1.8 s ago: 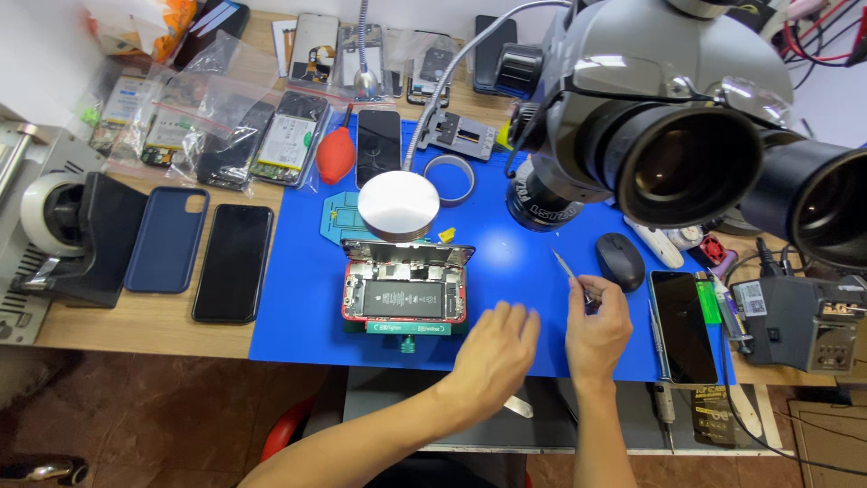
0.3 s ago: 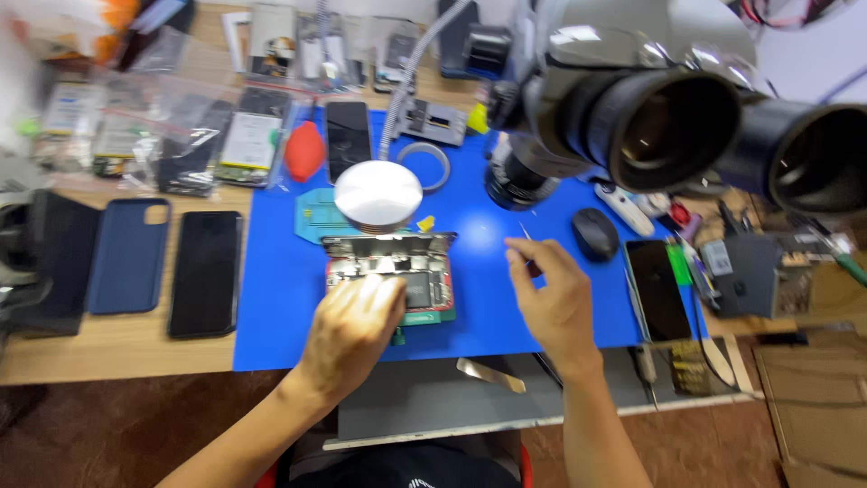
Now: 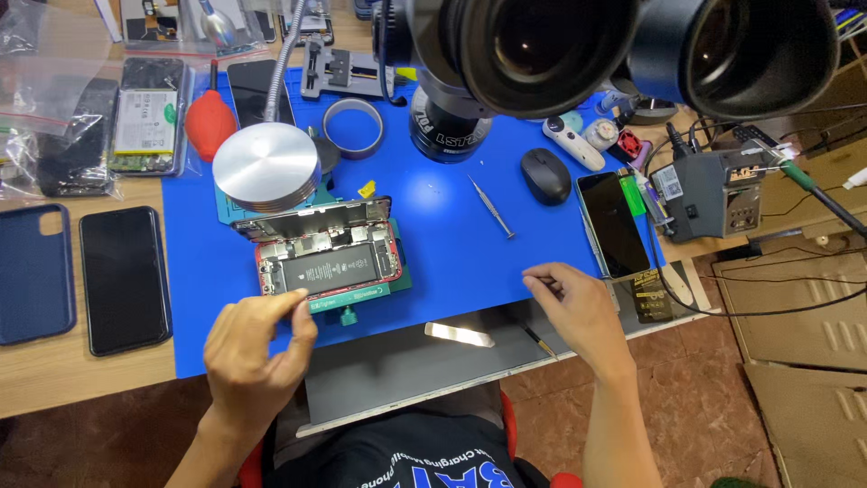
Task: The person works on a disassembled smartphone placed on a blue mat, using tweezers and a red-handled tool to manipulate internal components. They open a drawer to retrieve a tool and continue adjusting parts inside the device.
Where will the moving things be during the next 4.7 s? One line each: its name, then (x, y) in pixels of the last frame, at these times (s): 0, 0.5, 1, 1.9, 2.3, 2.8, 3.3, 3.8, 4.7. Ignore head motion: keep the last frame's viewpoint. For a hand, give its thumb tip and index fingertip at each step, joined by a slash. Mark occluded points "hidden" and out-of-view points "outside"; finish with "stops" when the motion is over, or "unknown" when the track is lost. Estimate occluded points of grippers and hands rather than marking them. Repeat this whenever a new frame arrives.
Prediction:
left hand: (302, 302)/(303, 299) (201, 261)/(214, 258) (228, 253)/(240, 250) (248, 250)/(256, 251) (246, 253)/(253, 254) (252, 262)/(259, 263) (247, 268)/(253, 271) (245, 269)/(253, 270) (258, 272)/(263, 276)
right hand: (529, 283)/(522, 276) (466, 235)/(458, 225) (466, 221)/(458, 209) (474, 212)/(468, 206) (475, 227)/(467, 219) (374, 299)/(372, 276) (342, 285)/(347, 253) (344, 285)/(345, 243) (346, 262)/(346, 250)

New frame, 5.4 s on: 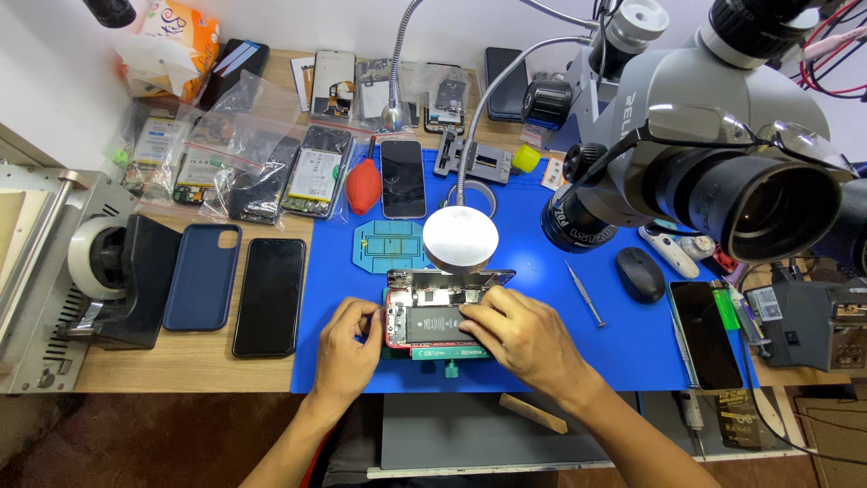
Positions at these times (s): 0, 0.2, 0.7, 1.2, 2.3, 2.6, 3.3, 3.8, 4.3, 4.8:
left hand: (379, 312)/(383, 318) (378, 314)/(383, 317) (374, 311)/(380, 313) (370, 305)/(375, 298) (365, 299)/(368, 296) (364, 298)/(367, 296) (366, 295)/(369, 293) (364, 294)/(369, 294) (371, 297)/(371, 296) (384, 306)/(387, 301)
right hand: (465, 319)/(464, 313) (470, 326)/(480, 325) (548, 268)/(551, 263) (573, 284)/(550, 313) (459, 314)/(485, 342) (456, 311)/(485, 342) (480, 277)/(479, 332) (502, 280)/(501, 335) (450, 315)/(447, 306) (439, 306)/(438, 300)

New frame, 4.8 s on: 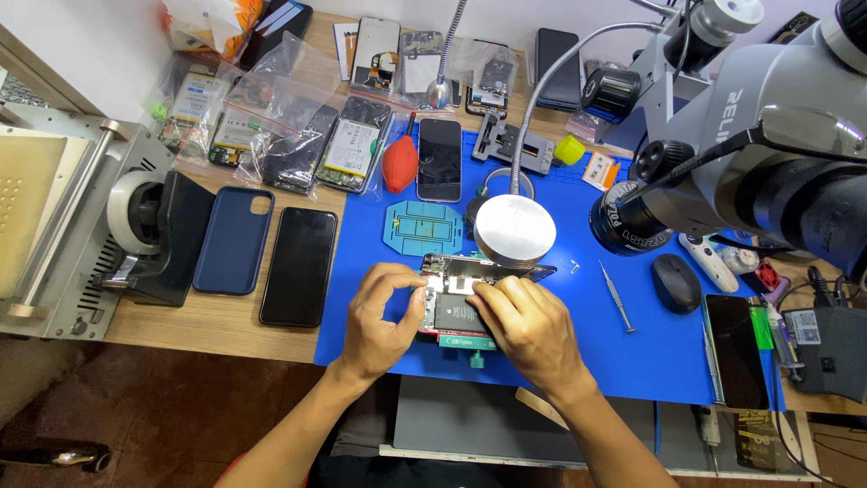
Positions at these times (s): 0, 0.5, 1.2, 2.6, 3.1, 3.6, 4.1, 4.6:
blue plastic spudger: (658, 431) (658, 431) (658, 431) (637, 433) (573, 377) (501, 343) (491, 354) (488, 358)
left hand: (420, 288)/(424, 284) (431, 297)/(434, 294) (456, 292)/(456, 289) (456, 288)/(462, 279) (451, 294)/(457, 276) (446, 302)/(446, 283) stops
right hand: (476, 294)/(477, 289) (475, 299)/(481, 288) (511, 320)/(506, 305) (658, 461)/(657, 449) (550, 365)/(541, 350) (481, 325)/(480, 313) (474, 332)/(472, 314) (474, 334)/(471, 316)

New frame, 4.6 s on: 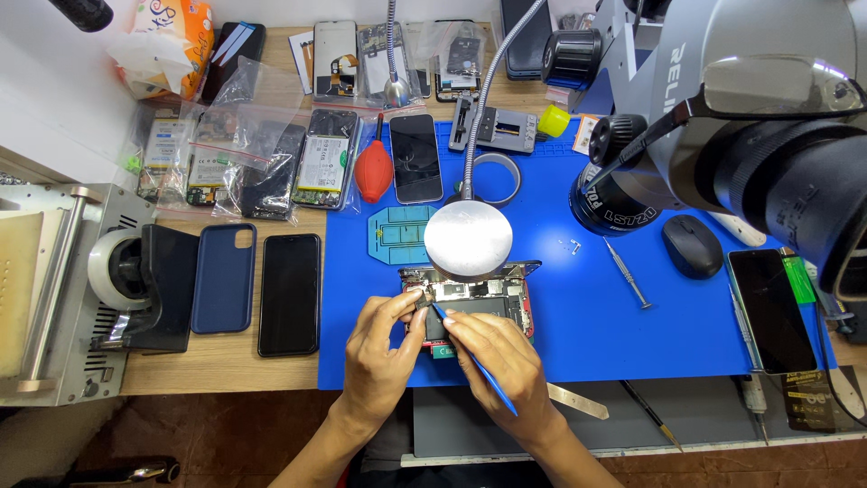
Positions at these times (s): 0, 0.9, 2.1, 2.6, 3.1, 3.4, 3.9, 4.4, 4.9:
blue plastic spudger: (477, 362) (655, 259) (641, 258) stops
black and brass craft knife: (652, 413) hidden (651, 324) (661, 252) (672, 275) stops
metal tweezers: (746, 332) (746, 332) (746, 332) (746, 332) (737, 306) (730, 299) (681, 264) (635, 231) (635, 231)
left hand: (423, 314)/(416, 292) (423, 308)/(421, 287) (419, 302)/(419, 284) (419, 303)/(421, 288) (414, 292)/(416, 279) (417, 295)/(417, 282) (430, 307)/(435, 295) (377, 329)/(380, 321) (375, 354)/(380, 349)
right hand: (456, 342)/(447, 325) (657, 284)/(670, 261) (664, 353)/(661, 337) (662, 290)/(665, 276) (723, 322)/(750, 307) (730, 324)/(738, 307) (640, 227)/(644, 221) (575, 314)/(569, 305) (447, 407)/(447, 395)

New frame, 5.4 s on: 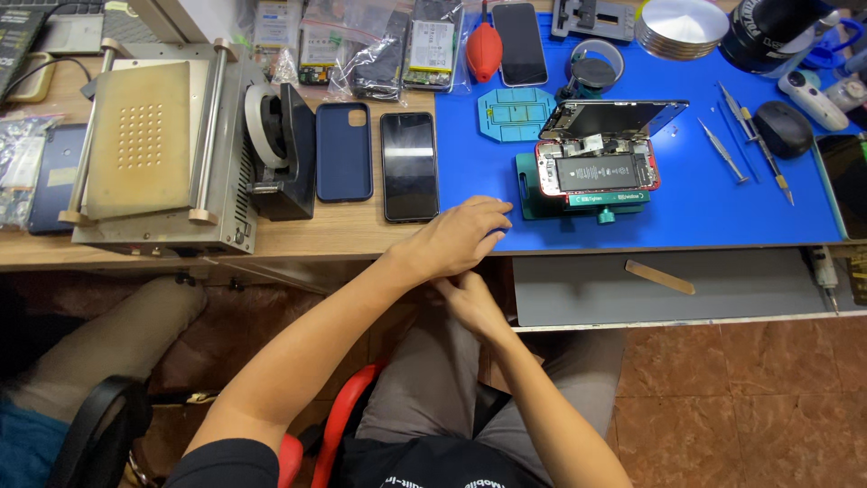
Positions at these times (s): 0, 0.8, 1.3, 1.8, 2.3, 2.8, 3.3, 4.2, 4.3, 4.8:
white tool drawer: hidden (374, 273) (370, 316) (363, 333) (377, 325) stops
red-handled pry tool: hidden hidden hidden hidden hidden hidden (458, 326) (634, 325) stops
left hand: (500, 236)/(506, 228) (480, 213)/(489, 206) (469, 218)/(486, 208) (427, 210)/(434, 202) (411, 196)/(422, 183) (416, 197)/(426, 181) (407, 192)/(418, 181) (543, 279)/(563, 294) (546, 274)/(567, 295) (575, 287)/(573, 299)
right hand: (432, 273)/(425, 281) (384, 285)/(381, 297) (437, 357)/(451, 358) (434, 375)/(457, 386) (384, 300)/(385, 309) (364, 310)/(375, 305) (489, 351)/(481, 342) (585, 317)/(594, 313) (585, 318)/(595, 312) (585, 311)/(597, 308)

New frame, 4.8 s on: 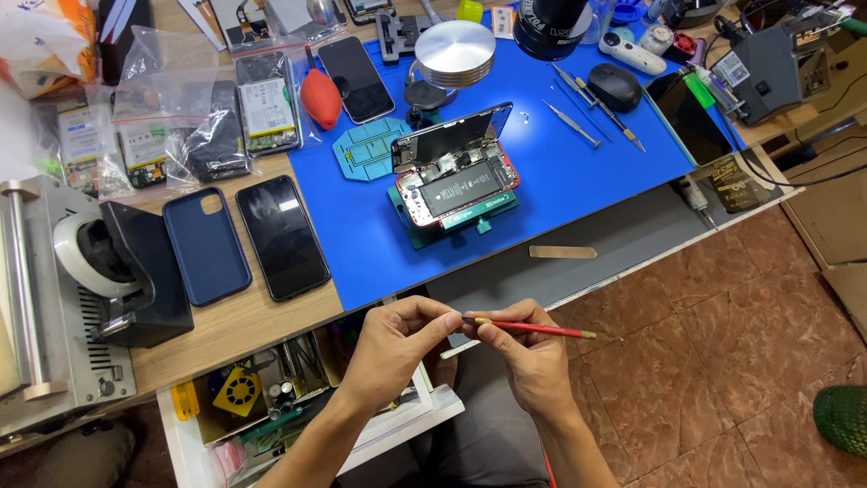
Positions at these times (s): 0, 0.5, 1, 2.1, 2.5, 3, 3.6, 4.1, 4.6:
white tool drawer: (298, 404) (300, 402) (288, 380) hidden hidden hidden hidden hidden hidden
red-handled pry tool: (531, 327) (592, 300) (609, 282) (501, 235) (492, 226) (518, 206) (508, 204) (506, 213) (490, 211)
left hand: (459, 316)/(463, 327) (452, 397)/(443, 414) (418, 356)/(406, 365) (379, 212)/(395, 216) (421, 192)/(412, 172) (422, 181)/(419, 163) (428, 176)/(423, 162) (424, 174)/(423, 161) (422, 172)/(419, 161)
right hand: (483, 329)/(493, 322) (554, 281)/(558, 283) (570, 264)/(560, 267) (454, 206)/(463, 197) (447, 207)/(450, 197) (480, 185)/(460, 158) (466, 189)/(461, 176) (468, 192)/(463, 178) (453, 189)/(448, 174)

